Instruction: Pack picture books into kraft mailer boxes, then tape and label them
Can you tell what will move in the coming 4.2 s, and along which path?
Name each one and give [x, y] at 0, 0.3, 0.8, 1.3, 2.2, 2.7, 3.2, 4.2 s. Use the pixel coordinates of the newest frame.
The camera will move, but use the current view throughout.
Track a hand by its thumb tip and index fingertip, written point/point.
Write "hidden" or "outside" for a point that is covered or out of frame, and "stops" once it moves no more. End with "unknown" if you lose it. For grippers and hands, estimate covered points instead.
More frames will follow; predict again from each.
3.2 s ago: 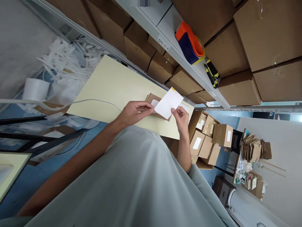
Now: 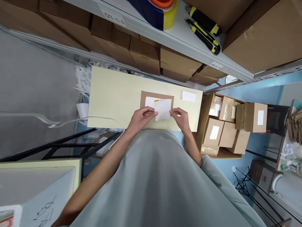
white shipping label: [163, 109] [168, 109] [156, 115] [151, 105] [153, 104] [153, 104] [152, 103] [158, 104]
left hand: [159, 113]/[155, 113] [159, 114]/[159, 114] [147, 108]/[148, 107] [144, 104]/[145, 105] [144, 103]/[145, 104] [146, 103]/[146, 104] [145, 103]/[145, 104] [153, 106]/[150, 94]
right hand: [170, 110]/[170, 112] [176, 110]/[175, 112] [166, 114]/[165, 116] [160, 103]/[160, 104] [160, 98]/[160, 101] [160, 99]/[159, 102] [159, 98]/[159, 100] [164, 108]/[166, 99]

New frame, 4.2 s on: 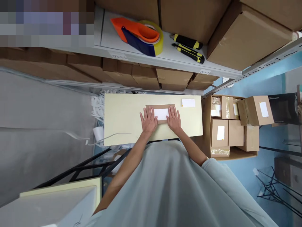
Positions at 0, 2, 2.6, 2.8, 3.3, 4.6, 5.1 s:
white shipping label: [161, 114] hidden [245, 157] [246, 153] [252, 163] hidden hidden
small taped kraft box: [160, 114] [196, 142] [248, 164] [248, 161] [256, 170] [251, 156] [244, 153]
left hand: [157, 116]/[153, 107] [187, 136]/[184, 135] [235, 160]/[228, 159] [236, 156]/[230, 155] [245, 169]/[236, 169] unknown

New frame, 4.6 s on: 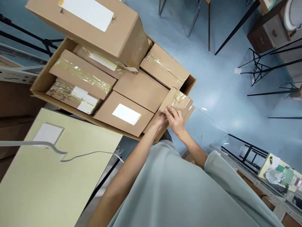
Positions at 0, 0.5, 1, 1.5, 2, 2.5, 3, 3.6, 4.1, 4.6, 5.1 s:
right hand: [167, 115]/[162, 110] [168, 113]/[163, 108] [167, 114]/[166, 108] [126, 155]/[118, 149] outside outside outside unknown

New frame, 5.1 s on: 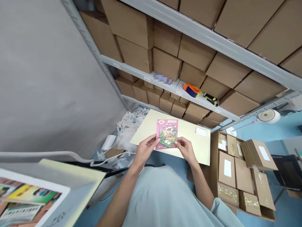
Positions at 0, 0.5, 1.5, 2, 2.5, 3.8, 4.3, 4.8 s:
pink picture book: [167, 134] [170, 125] [174, 105] [180, 110] [181, 103] [180, 107] [179, 111] [179, 109]
left hand: [160, 139]/[160, 134] [166, 122]/[167, 119] [173, 111]/[174, 108] [178, 105]/[176, 108] [177, 103]/[176, 103] [181, 107]/[180, 107] [178, 103]/[176, 106] [178, 105]/[176, 107]
right hand: [174, 142]/[174, 143] [176, 129]/[176, 131] [170, 108]/[173, 106] [191, 106]/[185, 107] [183, 105]/[183, 101] [179, 109]/[179, 106] [187, 108]/[183, 109] [184, 110]/[184, 107]

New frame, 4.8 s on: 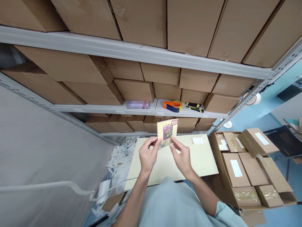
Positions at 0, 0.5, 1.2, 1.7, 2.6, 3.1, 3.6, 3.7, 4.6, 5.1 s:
pink picture book: [167, 133] [169, 138] [167, 141] [167, 138] [160, 147] [149, 148] [145, 147] stops
left hand: [161, 139]/[161, 140] [166, 143]/[165, 138] [155, 141]/[157, 142] [157, 141]/[158, 139] [149, 148]/[152, 146] [140, 154]/[141, 149] [137, 153]/[139, 148] [134, 154]/[135, 149] unknown
right hand: [170, 144]/[170, 137] [174, 142]/[169, 144] [176, 140]/[173, 137] [178, 138]/[175, 137] [169, 143]/[165, 144] [152, 151]/[151, 146] [148, 153]/[147, 151] [147, 153]/[147, 151] outside unknown

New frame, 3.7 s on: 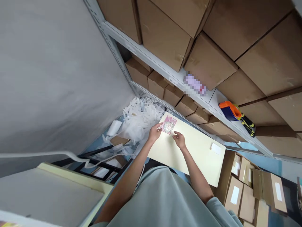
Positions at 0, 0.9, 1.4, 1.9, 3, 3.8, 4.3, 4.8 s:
foldable kraft box blank: hidden outside outside outside outside [201, 154] [210, 156] [201, 160]
left hand: [161, 129]/[163, 124] outside unknown
right hand: [173, 136]/[172, 133] outside outside unknown

